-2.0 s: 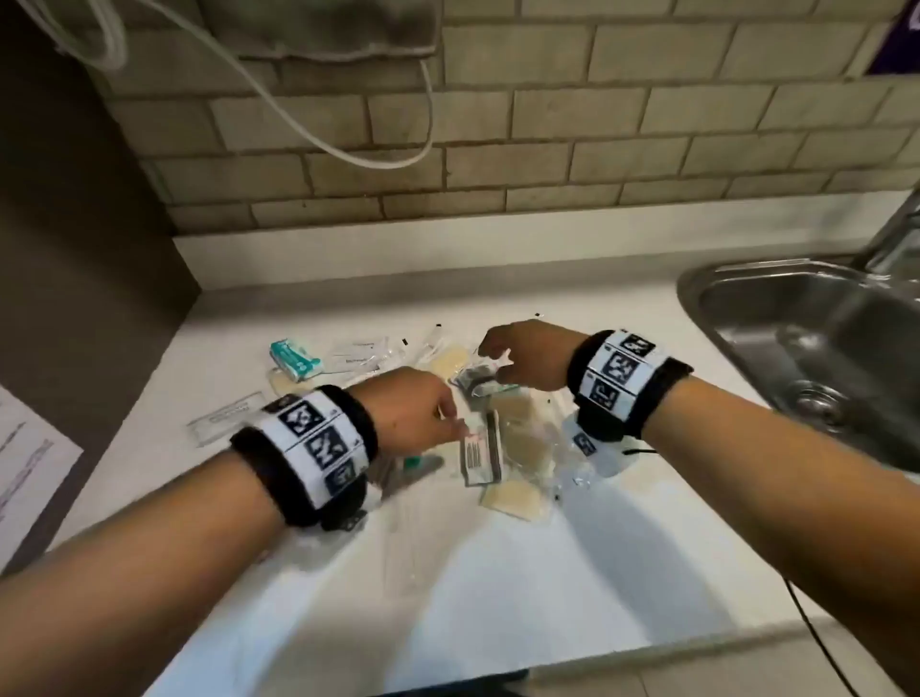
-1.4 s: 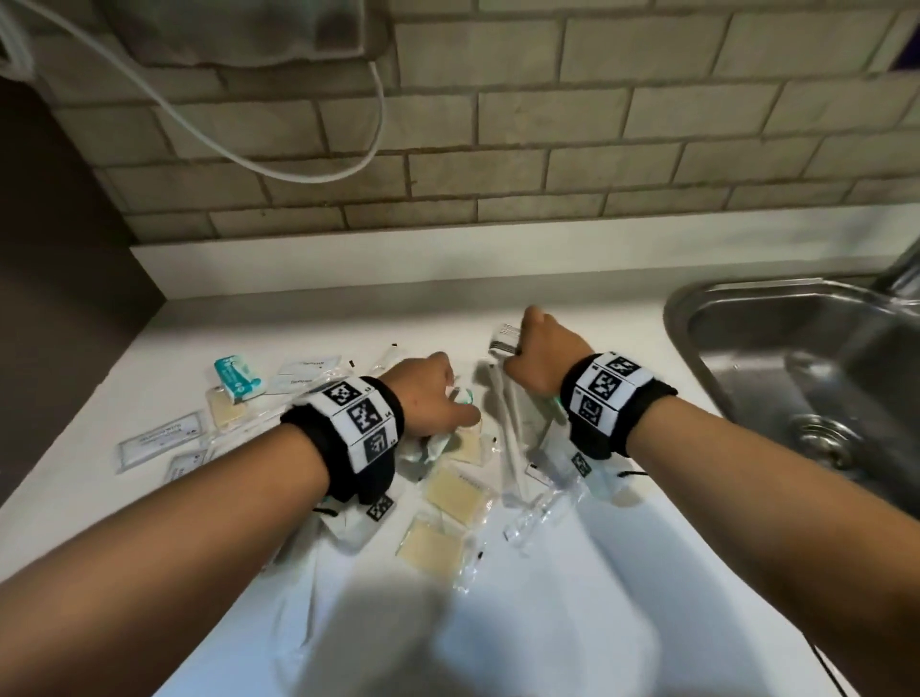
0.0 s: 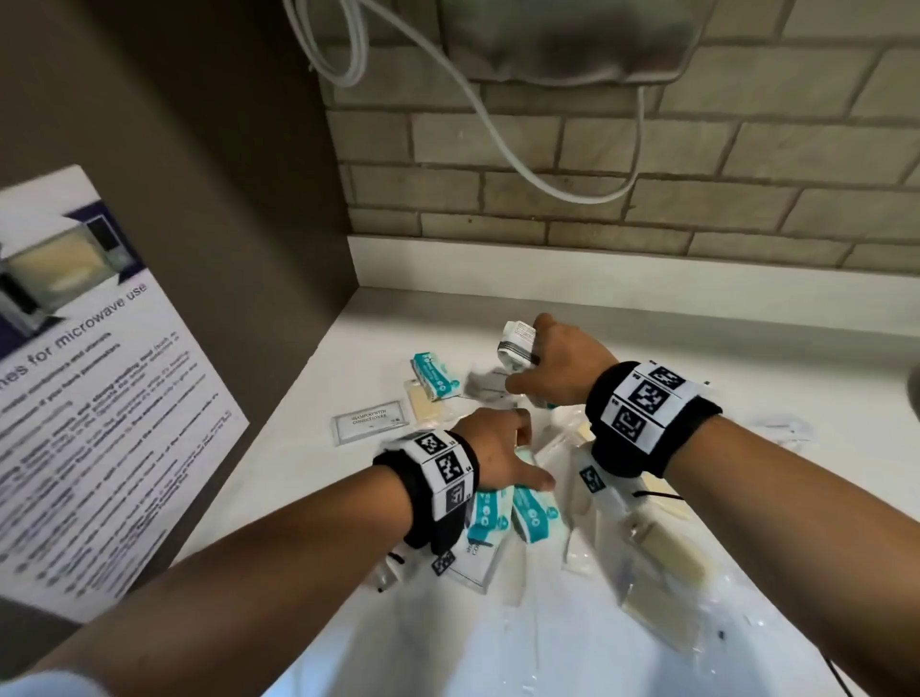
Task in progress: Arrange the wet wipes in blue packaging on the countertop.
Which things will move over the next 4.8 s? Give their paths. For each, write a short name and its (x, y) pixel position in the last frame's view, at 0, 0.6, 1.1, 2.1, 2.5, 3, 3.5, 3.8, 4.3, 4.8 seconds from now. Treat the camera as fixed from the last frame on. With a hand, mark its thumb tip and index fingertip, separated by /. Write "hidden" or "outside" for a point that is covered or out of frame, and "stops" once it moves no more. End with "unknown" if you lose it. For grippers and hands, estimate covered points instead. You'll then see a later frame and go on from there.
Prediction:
teal wet wipe packet: (433, 375) (429, 359) (426, 346) (378, 348) (378, 357) (365, 352) (347, 319) (342, 301) (364, 304) (357, 290)
teal wet wipe packet: (517, 345) (422, 348) (433, 320) (389, 325) (390, 330) (376, 322) (402, 285) (401, 317) (387, 372) (418, 330)
teal wet wipe packet: (532, 513) (280, 389) (341, 429) (287, 393) (298, 388) (274, 364) stops
teal wet wipe packet: (489, 513) (237, 415) (292, 455) (256, 417) (278, 416) (249, 382) stops
left hand: (556, 483)/(528, 449) (341, 369)/(318, 354) (383, 410)/(364, 410) (349, 395)/(323, 374) (343, 414)/(354, 367) (350, 324)/(345, 320) (319, 304)/(320, 290) (315, 286)/(312, 268) (340, 287)/(340, 261) (332, 276)/(330, 253)
right hand: (506, 383)/(532, 347) (399, 387)/(436, 348) (428, 369)/(444, 328) (377, 375)/(394, 330) (382, 384)/(389, 337) (357, 380)/(365, 330) (392, 305)/(406, 283) (397, 333)/(409, 307) (386, 384)/(390, 347) (414, 329)/(423, 301)

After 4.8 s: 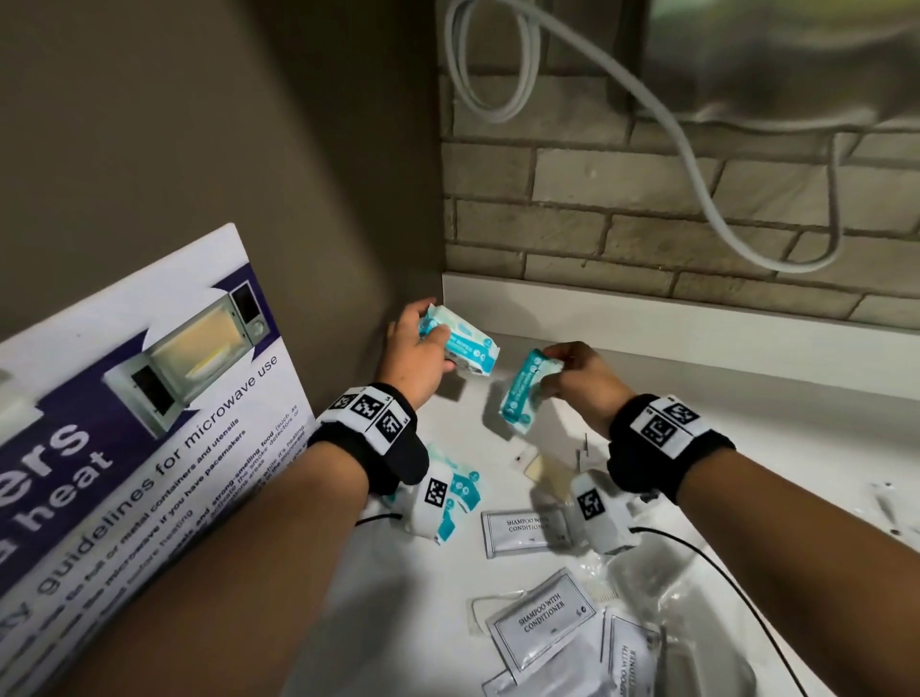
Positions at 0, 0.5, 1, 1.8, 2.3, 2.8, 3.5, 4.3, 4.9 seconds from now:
teal wet wipe packet: (461, 341) (461, 336) (487, 405) (467, 411) (451, 404) (417, 396) (418, 391) (442, 387) (442, 387)
teal wet wipe packet: (528, 389) (470, 441) (464, 482) (457, 479) (463, 482) (453, 456) (454, 447) (406, 434) (405, 436)
teal wet wipe packet: (459, 484) (459, 484) (459, 484) (459, 484) (459, 484) (459, 484) (459, 484) (413, 518) (403, 494)
teal wet wipe packet: (441, 520) (441, 520) (441, 520) (441, 520) (441, 520) (441, 520) (441, 520) (419, 521) (410, 522)
left hand: (439, 325)/(438, 300) (442, 323)/(442, 297) (482, 384)/(476, 368) (474, 447)/(461, 415) (470, 489)/(449, 438) (438, 455)/(433, 428) (434, 451)/(430, 424) (431, 529)/(414, 465) (423, 513)/(402, 472)
right hand: (531, 393)/(540, 360) (457, 430)/(471, 419) (466, 513)/(450, 486) (473, 415)/(462, 408) (471, 435)/(466, 412) (435, 415)/(429, 399) (436, 414)/(431, 398) (414, 465)/(415, 452) (423, 466)/(415, 441)

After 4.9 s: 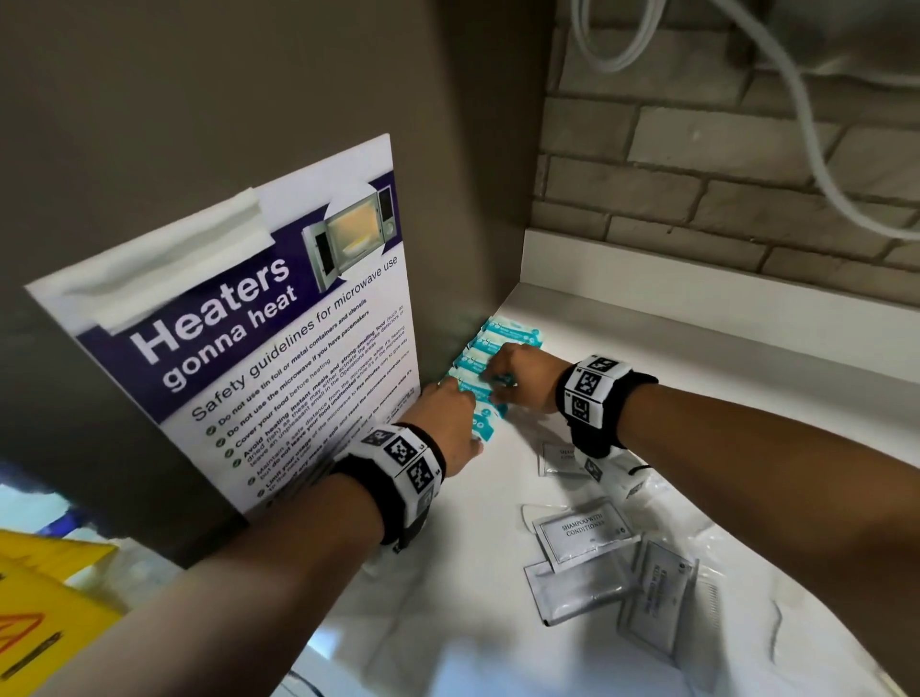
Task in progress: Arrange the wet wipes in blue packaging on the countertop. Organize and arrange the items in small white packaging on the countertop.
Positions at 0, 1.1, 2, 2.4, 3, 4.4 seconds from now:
teal wet wipe packet: (476, 366) (474, 363) (479, 386) stops
teal wet wipe packet: (479, 395) (486, 394) (455, 396) stops
teal wet wipe packet: (480, 423) (480, 418) (433, 403) stops
white shampoo sachet: (561, 458) (561, 458) (592, 454) (643, 408) (880, 419) (636, 419)
white shampoo sachet: (584, 533) (584, 533) (584, 533) (661, 459) (872, 448) (631, 420)
left hand: (487, 428)/(471, 393) (479, 425)/(467, 391) (580, 480)/(585, 455) (643, 418)/(653, 413) (851, 438)/(864, 394) (618, 415)/(625, 393)
right hand: (489, 393)/(484, 373) (487, 388)/(478, 366) (612, 534)/(595, 522) (673, 472)/(691, 450) (919, 529)/outside (709, 649)/(639, 545)

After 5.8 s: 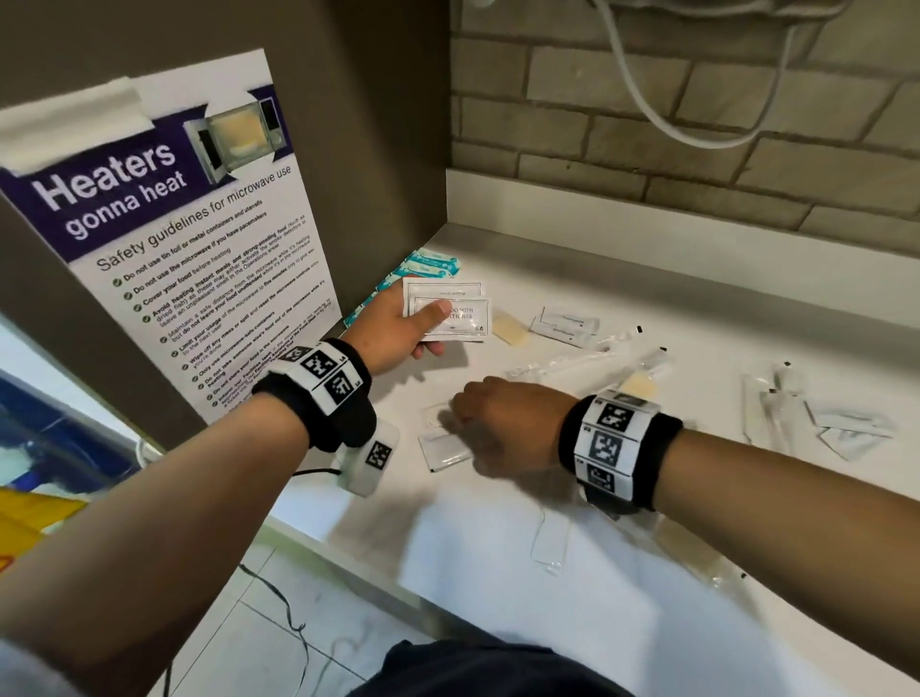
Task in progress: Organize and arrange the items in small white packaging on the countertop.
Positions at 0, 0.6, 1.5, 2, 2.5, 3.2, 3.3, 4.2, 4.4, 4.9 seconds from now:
white shampoo sachet: (446, 305) (434, 325) (451, 294) (477, 277) (481, 271) (501, 293) (496, 301) (495, 313) (495, 313) (504, 272)
white shampoo sachet: (446, 443) (485, 338) hidden hidden hidden hidden hidden hidden hidden hidden
comb in clear wrapper: hidden (470, 404) (468, 404) (540, 428) stops
left hand: (447, 299)/(449, 288) (454, 327)/(453, 287) (446, 281)/(446, 270) (473, 270)/(475, 259) (476, 269)/(478, 260) (508, 307)/(511, 291) (497, 313)/(499, 302) (475, 317)/(483, 314) (476, 316)/(483, 316) (491, 266)/(482, 252)
right hand: (478, 462)/(466, 428) (503, 327)/(489, 327) (497, 395)/(493, 378) (519, 352)/(514, 336) (512, 353)/(507, 331) (517, 329)/(522, 311) (511, 323)/(518, 312) (516, 326)/(515, 317) (516, 325)/(515, 320) (524, 287)/(528, 288)

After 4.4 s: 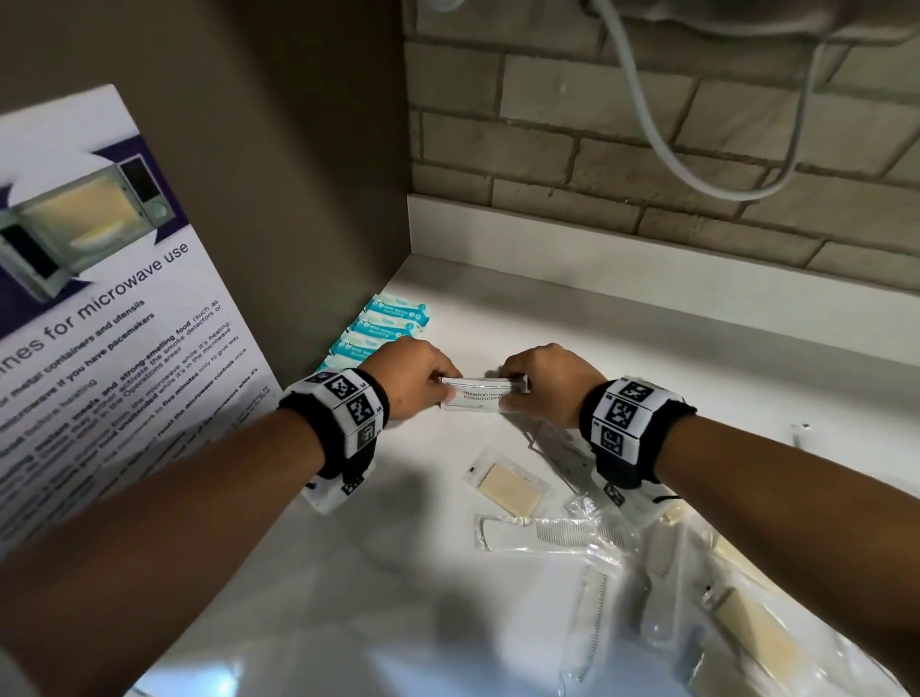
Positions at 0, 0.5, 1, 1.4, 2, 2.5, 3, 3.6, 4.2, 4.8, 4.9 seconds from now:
white shampoo sachet: (479, 392) (484, 336) stops
small white toothpaste sachet: (560, 430) (560, 430) (560, 430) (560, 430) (560, 430) (560, 430) (582, 466) (635, 422) (911, 471) outside outside
small white toothpaste sachet: hidden hidden hidden hidden hidden hidden (595, 433) (631, 425) hidden hidden hidden
small white toothpaste sachet: hidden hidden hidden hidden hidden hidden hidden hidden outside (903, 503) (901, 499)
left hand: (454, 389)/(462, 385) (467, 320)/(455, 300) (467, 318)/(469, 300) (473, 354)/(478, 323) (467, 350)/(480, 325) (510, 371)/(517, 359) (546, 453)/(550, 431) (589, 365)/(593, 372) (777, 397)/(808, 384) (821, 412)/(864, 414) (825, 416)/(866, 417)
right hand: (503, 399)/(500, 390) (508, 344)/(511, 341) (507, 337)/(504, 327) (495, 355)/(503, 328) (497, 356)/(504, 341) (550, 428)/(559, 405) (604, 450)/(616, 446) (616, 435)/(631, 392) (825, 472)/(843, 444) outside/(896, 493) outside/(897, 486)

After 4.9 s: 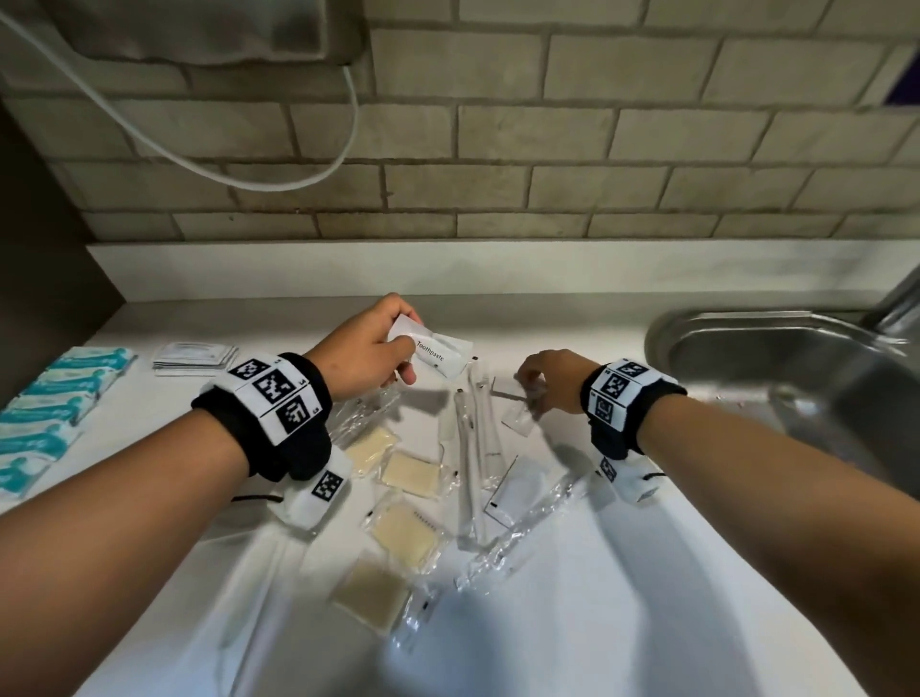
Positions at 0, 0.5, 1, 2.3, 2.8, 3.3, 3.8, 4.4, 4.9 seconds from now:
small white toothpaste sachet: (431, 346) (447, 347) (431, 356) (415, 388) (355, 385) (255, 400) (148, 384) (185, 430) (201, 424)
small white toothpaste sachet: (512, 391) (518, 409) (517, 385) hidden hidden hidden hidden hidden hidden
small white toothpaste sachet: (517, 492) (517, 492) (517, 492) (486, 414) (380, 397) (268, 390) hidden hidden hidden
left hand: (404, 343)/(419, 333) (423, 339)/(440, 330) (411, 352)/(445, 323) (401, 369)/(403, 364) (332, 361)/(333, 356) (213, 374)/(233, 364) (103, 396)/(124, 363) (113, 430)/(147, 421) (138, 428)/(158, 426)
right hand: (542, 401)/(530, 383) (554, 407)/(510, 378) (529, 415)/(533, 392) (505, 419)/(522, 414) (388, 420)/(387, 399) (259, 378)/(233, 365) (101, 432)/(124, 337) (155, 441)/(177, 421) (170, 436)/(179, 422)

